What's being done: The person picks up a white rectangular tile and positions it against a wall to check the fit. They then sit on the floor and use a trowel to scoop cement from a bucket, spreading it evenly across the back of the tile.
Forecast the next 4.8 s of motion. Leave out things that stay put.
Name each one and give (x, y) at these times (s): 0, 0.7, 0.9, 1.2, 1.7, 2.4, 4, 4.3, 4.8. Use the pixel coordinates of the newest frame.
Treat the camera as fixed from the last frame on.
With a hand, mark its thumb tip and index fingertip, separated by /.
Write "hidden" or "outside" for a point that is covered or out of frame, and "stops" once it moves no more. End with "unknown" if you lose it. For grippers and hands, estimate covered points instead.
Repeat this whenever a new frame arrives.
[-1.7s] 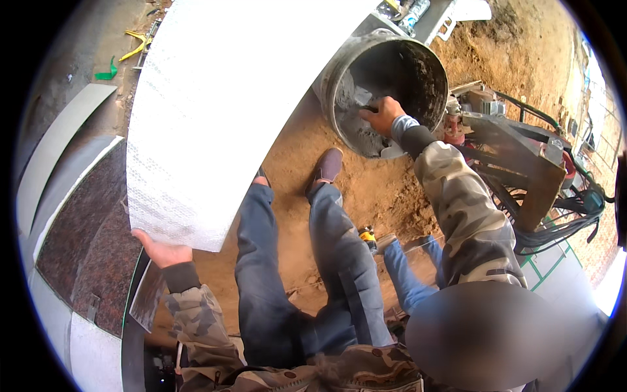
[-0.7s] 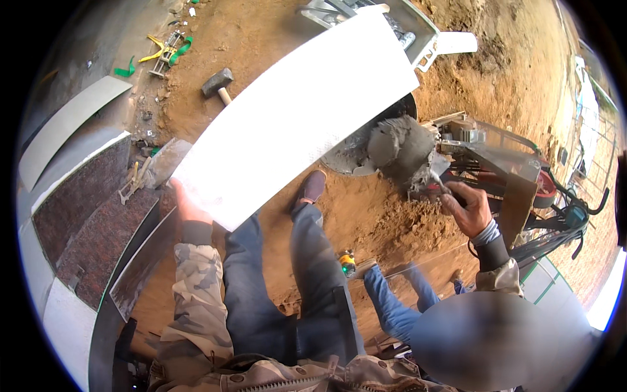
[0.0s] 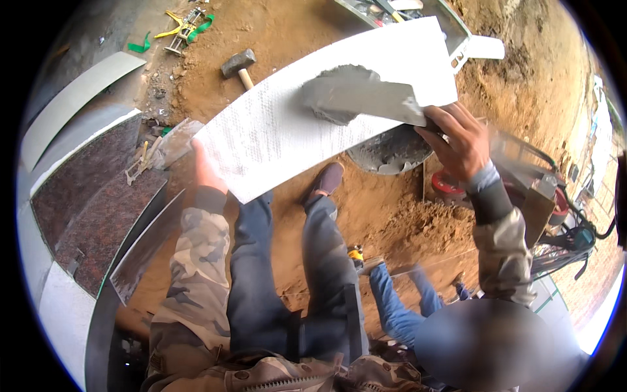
white rectangular tile: (328, 103) (320, 104) (317, 105) (304, 108) (307, 112) (309, 102) (321, 112) (321, 109) (319, 116)
metal trowel: (382, 102) (409, 159) (420, 140) (400, 130) (387, 135) (406, 151) (430, 115) (400, 135) (373, 139)
left hand: (192, 140)/(218, 130) (177, 121)/(198, 116) (178, 120)/(196, 114) (177, 121)/(194, 116) (178, 123)/(196, 118) (161, 120)/(181, 113) (207, 151)/(229, 133) (214, 151)/(236, 136) (230, 159)/(247, 144)
right hand: (425, 130)/(429, 112) (426, 166)/(434, 168) (428, 154)/(434, 154) (413, 138)/(415, 141) (389, 140)/(394, 134) (430, 160)/(434, 152) (435, 163)/(447, 149) (414, 177)/(427, 163) (366, 184)/(373, 175)

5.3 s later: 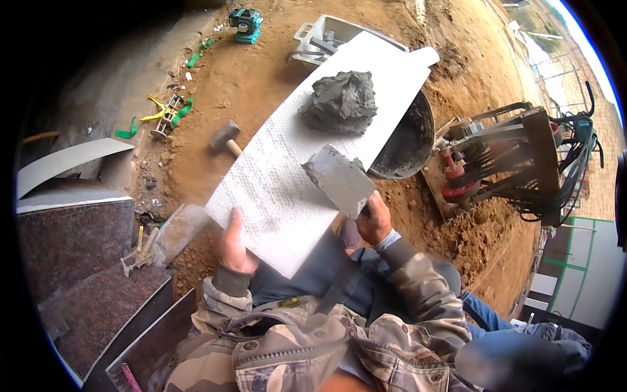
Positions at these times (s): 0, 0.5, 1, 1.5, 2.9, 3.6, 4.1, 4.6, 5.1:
white rectangular tile: (315, 152) (317, 148) (314, 148) (315, 152) (325, 142) (317, 151) (319, 152) (315, 152) (322, 140)
metal trowel: (341, 183) (372, 213) (412, 183) (312, 228) (382, 88) (331, 197) (373, 133) (389, 111) (382, 144)
left hand: (233, 212)/(252, 199) (236, 212)/(253, 200) (250, 220)/(261, 210) (256, 222)/(265, 211) (272, 231)/(261, 210) (251, 227)/(260, 209) (257, 222)/(265, 214) (253, 223)/(266, 214) (271, 233)/(254, 214)
right hand: (358, 209)/(358, 195) (390, 233)/(393, 229) (420, 222)/(416, 226) (358, 257)/(353, 268) (413, 101)/(421, 103) (368, 213)/(380, 210) (408, 169)/(402, 156) (415, 125)/(424, 126) (424, 152)/(432, 150)

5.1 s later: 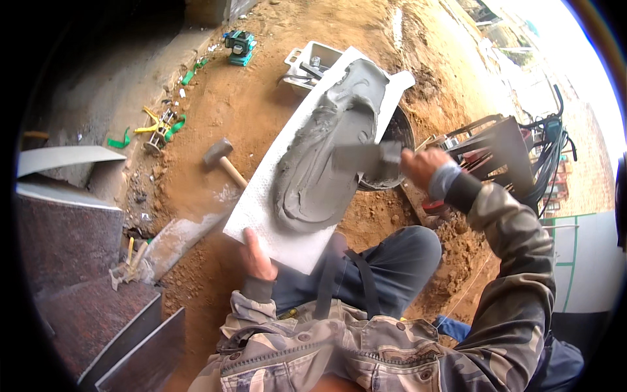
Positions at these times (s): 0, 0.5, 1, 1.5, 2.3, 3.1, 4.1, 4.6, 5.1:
metal trowel: (370, 159) (387, 116) (376, 137) (368, 103) (357, 122) (345, 172) (338, 210) (350, 222) (372, 175)
left hand: (267, 246)/(251, 227) (244, 229)/(259, 218) (267, 232)/(263, 229) (266, 236)/(267, 236) (266, 235)/(266, 228) (273, 237)/(279, 235) (279, 257)/(283, 234) (277, 257)/(283, 249) (273, 261)/(282, 247)
right hand: (408, 163)/(415, 162) (414, 135)/(417, 134) (406, 154)/(416, 151) (397, 115)/(404, 115) (385, 139)/(385, 138) (373, 189)/(384, 188) (380, 211)/(389, 204) (392, 221)/(398, 218) (412, 179)/(419, 178)

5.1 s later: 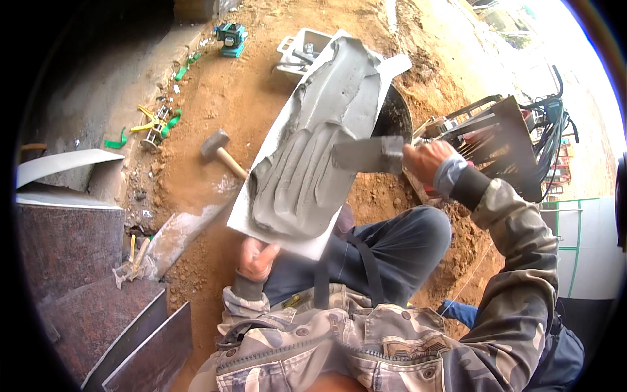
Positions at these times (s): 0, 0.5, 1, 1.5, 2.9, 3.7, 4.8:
white rectangular tile: (313, 142) (315, 135) (317, 133) (317, 138) (368, 134) (362, 133) (354, 137)
metal trowel: (370, 156) (397, 81) (396, 99) (390, 109) (376, 178) (441, 116) (429, 77)
left hand: (274, 248)/(282, 233) (271, 252)/(275, 229) (271, 250)/(278, 230) (295, 258)/(294, 236) (328, 236)/(329, 200) (311, 233)/(309, 192) (294, 231)/(289, 195)
right hand: (411, 159)/(419, 157) (421, 91)/(429, 92) (422, 111)/(428, 116) (407, 136)/(410, 141) (413, 196)/(421, 196) (448, 133)/(451, 135) (444, 93)/(445, 94)

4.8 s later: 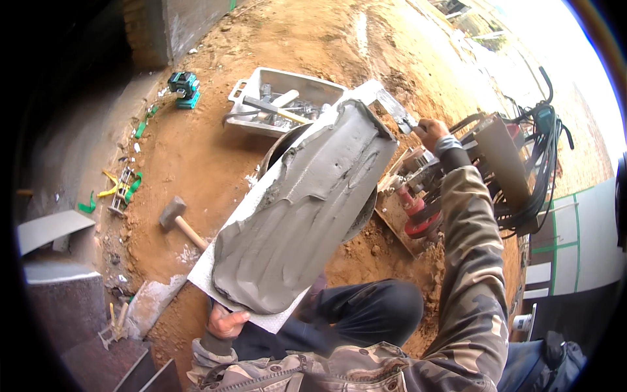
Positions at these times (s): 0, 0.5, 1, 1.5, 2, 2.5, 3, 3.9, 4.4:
white rectangular tile: (304, 206) (297, 210) (299, 209) (264, 224) (255, 224) (245, 238) (222, 255) (211, 262) (213, 268)
metal trowel: (397, 111) (346, 108) (356, 81) (286, 139) (276, 113) (229, 163) (195, 207) (186, 192) (203, 202)
left hand: (244, 318)/(239, 278) (246, 318)/(245, 283) (245, 318)/(243, 284) (190, 310)/(190, 271) (187, 316)/(185, 276) (191, 311)/(189, 278) (194, 312)/(193, 276) (194, 310)/(193, 274) (185, 313)/(191, 279)
right hand: (415, 128)/(418, 128) (376, 110)/(382, 109) (381, 92)/(386, 91) (328, 130)/(335, 125) (306, 108)/(312, 104) (268, 153)/(277, 147) (227, 193)/(237, 183) (217, 197)/(227, 187) (238, 196)/(245, 185)

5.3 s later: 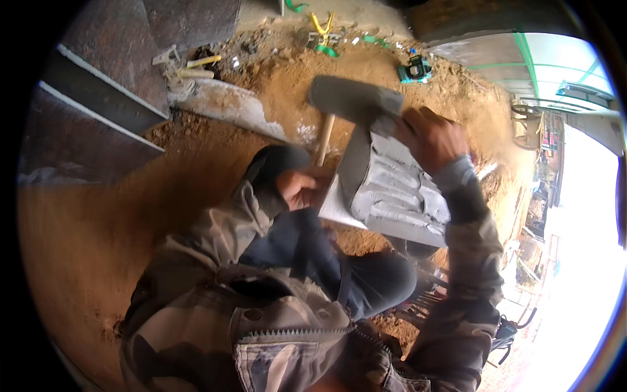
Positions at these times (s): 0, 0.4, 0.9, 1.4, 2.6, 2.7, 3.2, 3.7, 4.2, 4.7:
white rectangular tile: (392, 184) (382, 197) (389, 189) (396, 191) (397, 193) (397, 192) (403, 199) (400, 197) (395, 199) (393, 197)
metal trowel: (361, 103) (343, 171) (404, 121) (358, 224) (356, 231) (367, 233) (428, 217) (437, 193) (403, 148) (433, 156)
left hand: (315, 184)/(336, 177) (311, 149)/(335, 169) (317, 157)/(335, 180) (311, 154)/(332, 175) (311, 146)/(337, 171) (309, 148)/(336, 168) (307, 159)/(329, 169) (311, 161)/(335, 170) (312, 164)/(336, 178) (310, 167)/(325, 182)
right hand: (404, 126)/(410, 125) (390, 179)/(391, 180) (414, 164)/(419, 173) (366, 256)/(370, 258) (377, 262)/(382, 261) (379, 265)/(383, 265) (422, 252)/(416, 253) (450, 202)/(452, 200) (426, 164)/(431, 166) (439, 202)/(436, 211)

